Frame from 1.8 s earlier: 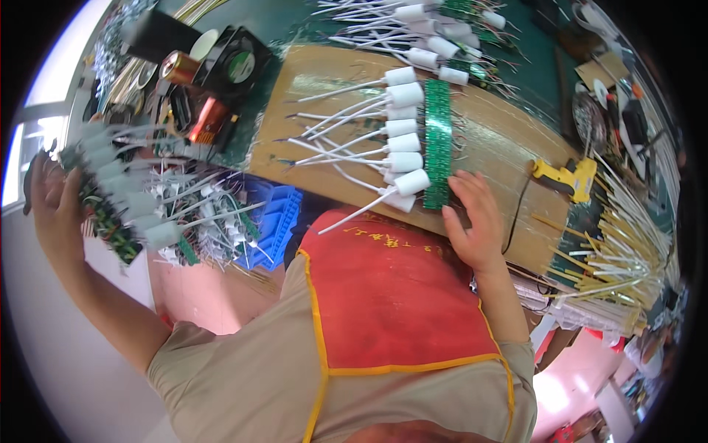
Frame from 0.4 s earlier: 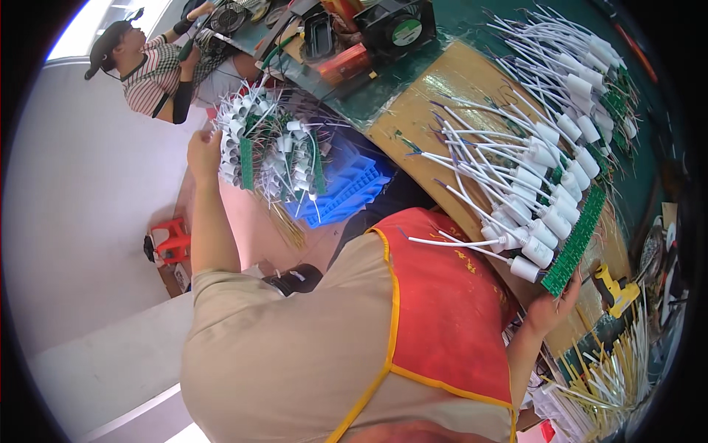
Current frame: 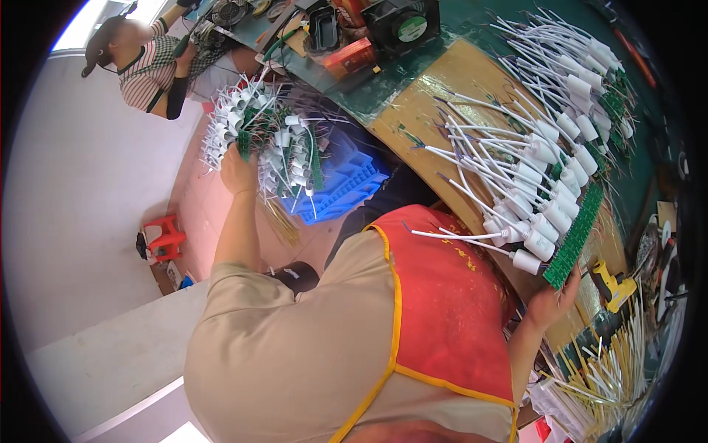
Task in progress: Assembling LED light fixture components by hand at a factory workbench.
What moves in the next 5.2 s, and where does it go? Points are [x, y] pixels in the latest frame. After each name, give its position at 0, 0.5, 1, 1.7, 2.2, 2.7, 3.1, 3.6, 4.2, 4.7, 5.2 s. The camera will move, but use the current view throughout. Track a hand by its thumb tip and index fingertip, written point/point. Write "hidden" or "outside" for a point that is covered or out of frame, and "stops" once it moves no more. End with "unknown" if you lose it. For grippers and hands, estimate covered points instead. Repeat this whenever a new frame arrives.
green circuit board strip with white sleeves and wires: [234, 140] [181, 149] [357, 91] [566, 262] stops
green circuit board strip with white sleeves and wires: hidden hidden hidden hidden [231, 112] [233, 124] [227, 124] [125, 120] [569, 206] [554, 223] [554, 223]
left hand: [254, 155]/[236, 145] [159, 144]/[156, 138] [330, 8]/outside [510, 98]/[512, 75] [232, 128]/[219, 123] [245, 148]/[233, 141] [227, 141]/[223, 139] [105, 120]/[124, 102] [570, 194]/[552, 183] [257, 60]/[248, 54] [254, 135]/[239, 131]
right hand: [561, 270]/[572, 254] [555, 269]/[568, 254] [547, 262]/[564, 248] [554, 296]/[568, 279] [577, 287]/[589, 271] [578, 288]/[589, 272] [581, 286]/[591, 271] [570, 276]/[582, 262] [551, 273]/[568, 259] [562, 283]/[574, 268] [572, 287]/[584, 272]

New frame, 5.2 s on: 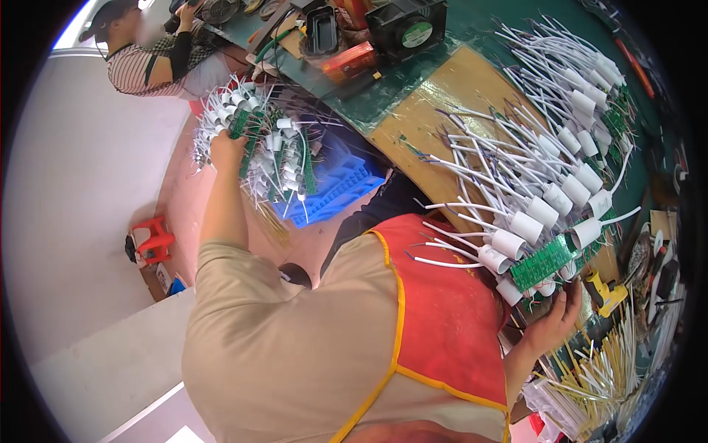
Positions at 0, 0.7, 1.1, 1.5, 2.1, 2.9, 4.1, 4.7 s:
green circuit board strip with white sleeves and wires: [229, 125] [143, 109] [596, 220] [590, 241] [570, 230] [553, 247] [569, 239] [581, 200]
left hand: [245, 139]/[229, 134] [87, 120]/[110, 90] [588, 189]/[571, 183] [636, 202]/[657, 169] [616, 176]/[602, 168] [596, 193]/[598, 184] [607, 175]/[600, 164] [596, 98]/[585, 100]
right hand: [566, 295]/[577, 280] [577, 300]/[590, 283] [594, 292]/[603, 249] [621, 251]/[618, 224] [616, 194]/[610, 210] [609, 175]/[612, 197] [607, 251]/[601, 251] [599, 276]/[601, 254]

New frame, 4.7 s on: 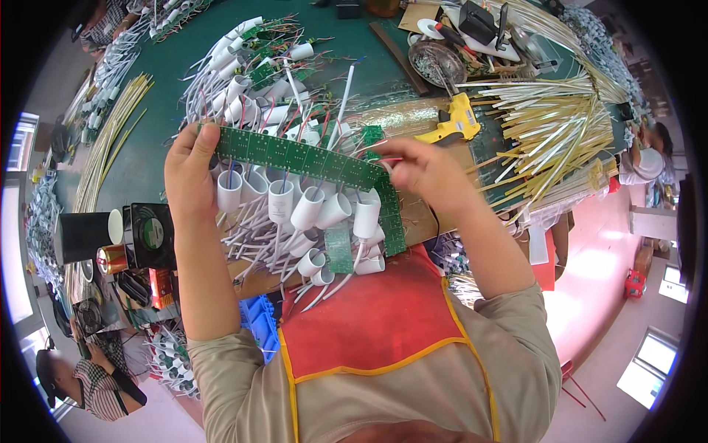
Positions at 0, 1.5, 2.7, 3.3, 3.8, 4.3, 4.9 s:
green circuit board strip with white sleeves and wires: [299, 172] [290, 183] [300, 186] [322, 177] stops
small circuit board piece with white sleeves: hidden hidden hidden [155, 128] [247, 54] hidden hidden
left hand: [208, 124]/[219, 123] [225, 171]/[233, 182] [258, 182]/[251, 169] [145, 103]/[150, 115] [280, 58]/[250, 36] [281, 103]/[275, 63] [235, 114]/[244, 107]
right hand: [392, 166]/[380, 145] [365, 161]/[367, 145] [358, 168]/[361, 160] [358, 164]/[355, 155] [357, 165]/[356, 154] [359, 173]/[357, 166] [360, 172]/[357, 160]

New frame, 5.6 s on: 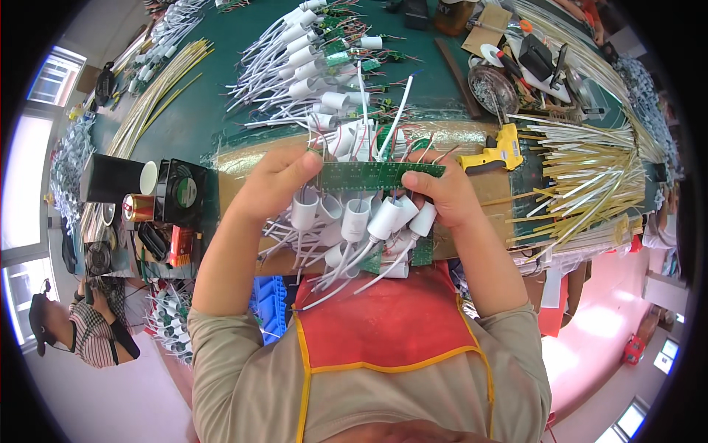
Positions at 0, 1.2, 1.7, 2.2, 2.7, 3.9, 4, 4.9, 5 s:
green circuit board strip with white sleeves and wires: [371, 188] [368, 201] [390, 192] [403, 195] stops
short circuit board section with white sleeves: hidden hidden [309, 156] [295, 143] [299, 159] [344, 128] [348, 125] [330, 26] [329, 23]
left hand: [322, 165]/[328, 173] [332, 195]/[326, 181] [325, 146]/[311, 147] [310, 127]/[303, 129] [315, 161]/[308, 146] [365, 140]/[351, 133] [363, 141]/[352, 130] [348, 37]/[323, 15] [351, 35]/[322, 9]
right hand: [403, 178]/[402, 168] [395, 186]/[395, 178] [394, 191]/[410, 146] [435, 148]/[446, 89] [324, 172]/[343, 150] [490, 147]/[481, 129] [489, 159]/[480, 143] [427, 200]/[426, 178] [427, 199]/[425, 179]

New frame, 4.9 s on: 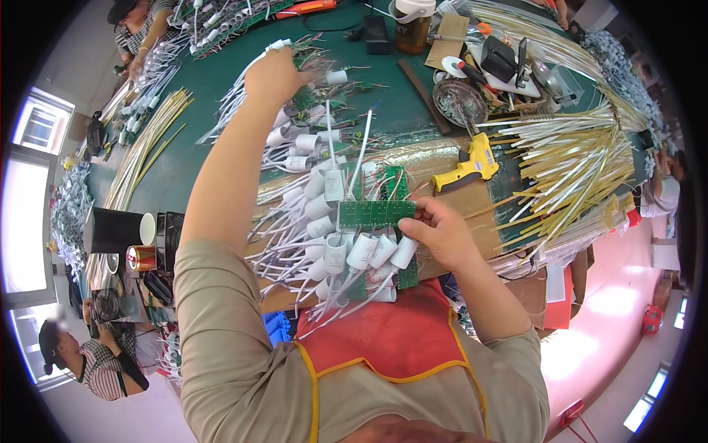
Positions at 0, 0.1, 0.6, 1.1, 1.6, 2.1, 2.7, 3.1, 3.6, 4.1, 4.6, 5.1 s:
green circuit board strip with white sleeves and wires: [376, 225] [375, 226] [356, 224] [350, 231] [354, 226] [346, 219] [336, 241] [329, 220] [330, 239] [328, 247] [297, 228] [190, 42]
short circuit board section with white sleeves: [293, 69] [292, 67] [277, 81] [277, 81] hidden hidden hidden hidden hidden hidden hidden hidden
left hand: [312, 77]/[286, 57] [314, 75]/[284, 52] [323, 214]/[327, 213] [339, 232]/[328, 234] [352, 229]/[345, 228] [346, 215]/[346, 203] [340, 237]/[343, 226] [335, 217]/[335, 200] [345, 238]/[344, 216] [343, 250]/[344, 228] [305, 221]/[308, 196] [201, 38]/[191, 35]
right hand: [403, 225]/[401, 203] [403, 225]/[401, 205] [381, 213]/[381, 192] [353, 231]/[348, 210] [351, 225]/[353, 207] [347, 209]/[360, 195] [358, 211]/[357, 209] [346, 211]/[352, 189] [354, 219]/[361, 200] [349, 222]/[347, 215] [356, 211]/[349, 169] [415, 199]/[409, 183]

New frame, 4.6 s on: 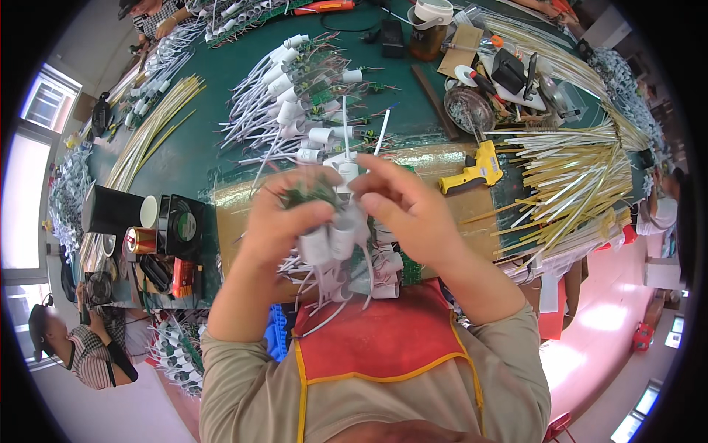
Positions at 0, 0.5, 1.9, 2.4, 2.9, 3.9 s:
green circuit board strip with white sleeves and wires: hidden [350, 227] [350, 227] [352, 228] [324, 241] [339, 250]
green circuit board strip with white sleeves and wires: [315, 213] [213, 25] hidden hidden hidden hidden
left hand: [320, 208]/[323, 185] [225, 22]/[214, 19] [326, 217]/[309, 205] [365, 188]/[368, 153] [307, 206]/[299, 178] [313, 205]/[316, 190]
right hand: [370, 202]/[365, 162] [424, 198]/[417, 182] [390, 210]/[393, 209] [393, 215]/[397, 212] [375, 217]/[382, 170] [318, 185]/[346, 177]

